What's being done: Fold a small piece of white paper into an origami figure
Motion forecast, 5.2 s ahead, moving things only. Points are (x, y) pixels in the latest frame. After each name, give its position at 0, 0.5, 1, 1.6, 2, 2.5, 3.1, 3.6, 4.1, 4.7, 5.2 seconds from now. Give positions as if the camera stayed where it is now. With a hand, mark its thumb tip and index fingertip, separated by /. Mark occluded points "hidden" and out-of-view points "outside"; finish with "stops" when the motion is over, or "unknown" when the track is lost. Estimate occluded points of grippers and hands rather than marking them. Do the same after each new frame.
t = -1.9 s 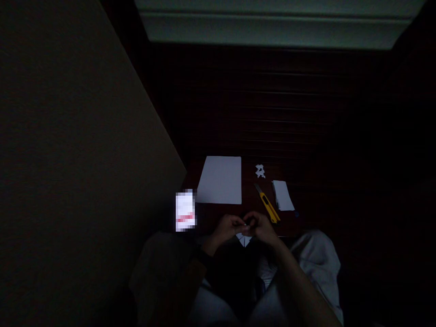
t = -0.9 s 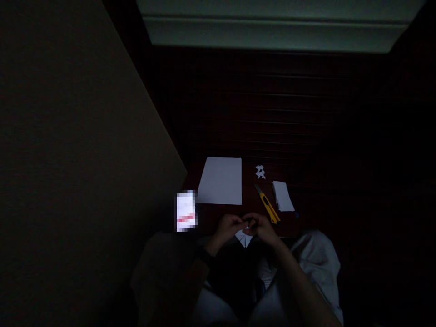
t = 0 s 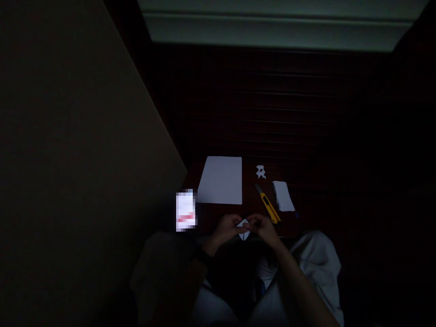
left hand: (248, 229)/(245, 227) (247, 234)/(244, 220) (247, 232)/(245, 219) (248, 229)/(245, 216) (248, 226)/(244, 210) (246, 226)/(244, 209) (244, 227)/(242, 216) (246, 228)/(243, 218) (245, 230)/(243, 228) stops
right hand: (247, 225)/(247, 221) (246, 222)/(248, 225) (248, 222)/(247, 222) (249, 219)/(249, 222) (253, 216)/(251, 217) (250, 224)/(247, 211) (249, 226)/(247, 213) (249, 225)/(248, 215) (250, 226)/(247, 221) (251, 226)/(248, 225) (252, 227)/(248, 225)

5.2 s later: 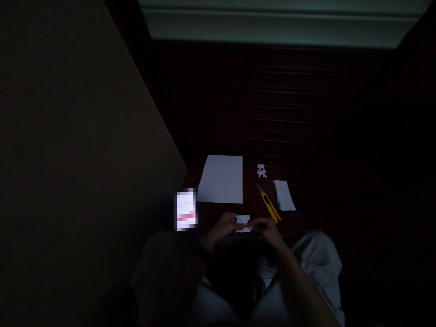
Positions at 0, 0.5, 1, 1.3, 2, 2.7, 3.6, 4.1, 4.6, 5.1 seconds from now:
small folded white origami paper: (243, 223) (243, 222) (243, 222) (245, 217) (244, 218) (245, 221) (251, 217) (252, 223) stops
left hand: (246, 226)/(245, 226) (246, 226)/(246, 223) (246, 226)/(246, 222) (248, 230)/(246, 212) (249, 230)/(247, 215) (249, 234)/(248, 217) (248, 225)/(245, 220) (246, 224)/(246, 224) stops
right hand: (253, 227)/(249, 225) (250, 223)/(249, 224) (250, 223)/(250, 226) (252, 220)/(253, 222) (250, 220)/(252, 219) (249, 225)/(256, 223) (252, 221)/(253, 209) (250, 227)/(249, 212) stops

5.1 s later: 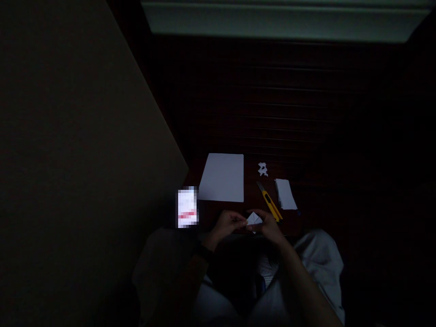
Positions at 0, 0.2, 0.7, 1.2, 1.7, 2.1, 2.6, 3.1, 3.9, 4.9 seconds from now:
small folded white origami paper: (254, 221) (254, 222) (254, 221) (255, 222) (251, 213) (248, 210) (252, 215) (250, 212) (248, 219) (248, 221)
left hand: (247, 223)/(247, 223) (246, 223)/(247, 223) (246, 224)/(246, 222) (250, 225)/(249, 227) (246, 216)/(246, 225) (246, 215)/(247, 224) (247, 213)/(249, 220) (247, 214)/(248, 222) (244, 217)/(242, 225) (247, 217)/(245, 213)
right hand: (250, 227)/(249, 212) (251, 224)/(249, 212) (250, 230)/(248, 211) (253, 231)/(249, 209) (257, 220)/(256, 205) (252, 215)/(249, 224) (252, 221)/(253, 227) (252, 217)/(250, 223) (254, 217)/(250, 219) (251, 223)/(250, 216)

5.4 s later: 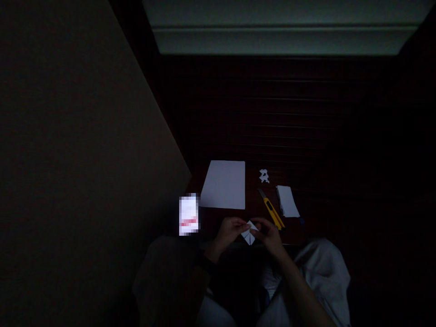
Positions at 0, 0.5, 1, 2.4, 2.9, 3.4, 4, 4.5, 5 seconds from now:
small folded white origami paper: (249, 233) (250, 227) (247, 234) (246, 232) (245, 227) stops
right hand: (253, 230)/(253, 221) (256, 227)/(254, 218) (254, 231)/(253, 227) (254, 231)/(252, 229) (255, 230)/(253, 227) (255, 227)/(252, 226) (254, 229)/(250, 224) (255, 229)/(251, 224) (255, 231)/(250, 228)

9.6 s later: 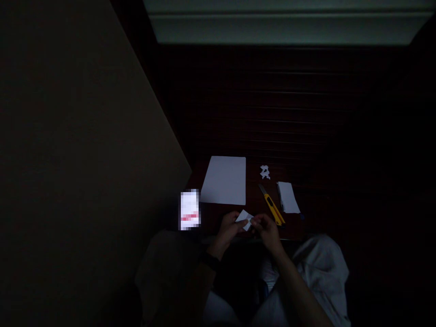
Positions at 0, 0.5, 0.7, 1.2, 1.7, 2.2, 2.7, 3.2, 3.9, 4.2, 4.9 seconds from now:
small folded white origami paper: (245, 220) (245, 220) (245, 219) (247, 221) (247, 222) (247, 222) (248, 222) (249, 224) (250, 227) (250, 227) (246, 223)
left hand: (247, 221)/(245, 219) (248, 221)/(245, 218) (248, 220)/(245, 217) (249, 223)/(247, 221) (249, 224)/(248, 221) (250, 224)/(248, 221) (250, 224)/(249, 222) (251, 228)/(250, 224) (251, 225)/(250, 228) (251, 226)/(250, 229) (247, 221)/(249, 222)
right hand: (254, 221)/(255, 221) (255, 223)/(256, 220) (256, 221)/(257, 219) (253, 225)/(256, 228) (254, 226)/(255, 230) (256, 225)/(255, 230) (254, 225)/(255, 230) (251, 230)/(254, 231) (251, 232)/(251, 232) (250, 233)/(250, 232) (255, 225)/(252, 221)

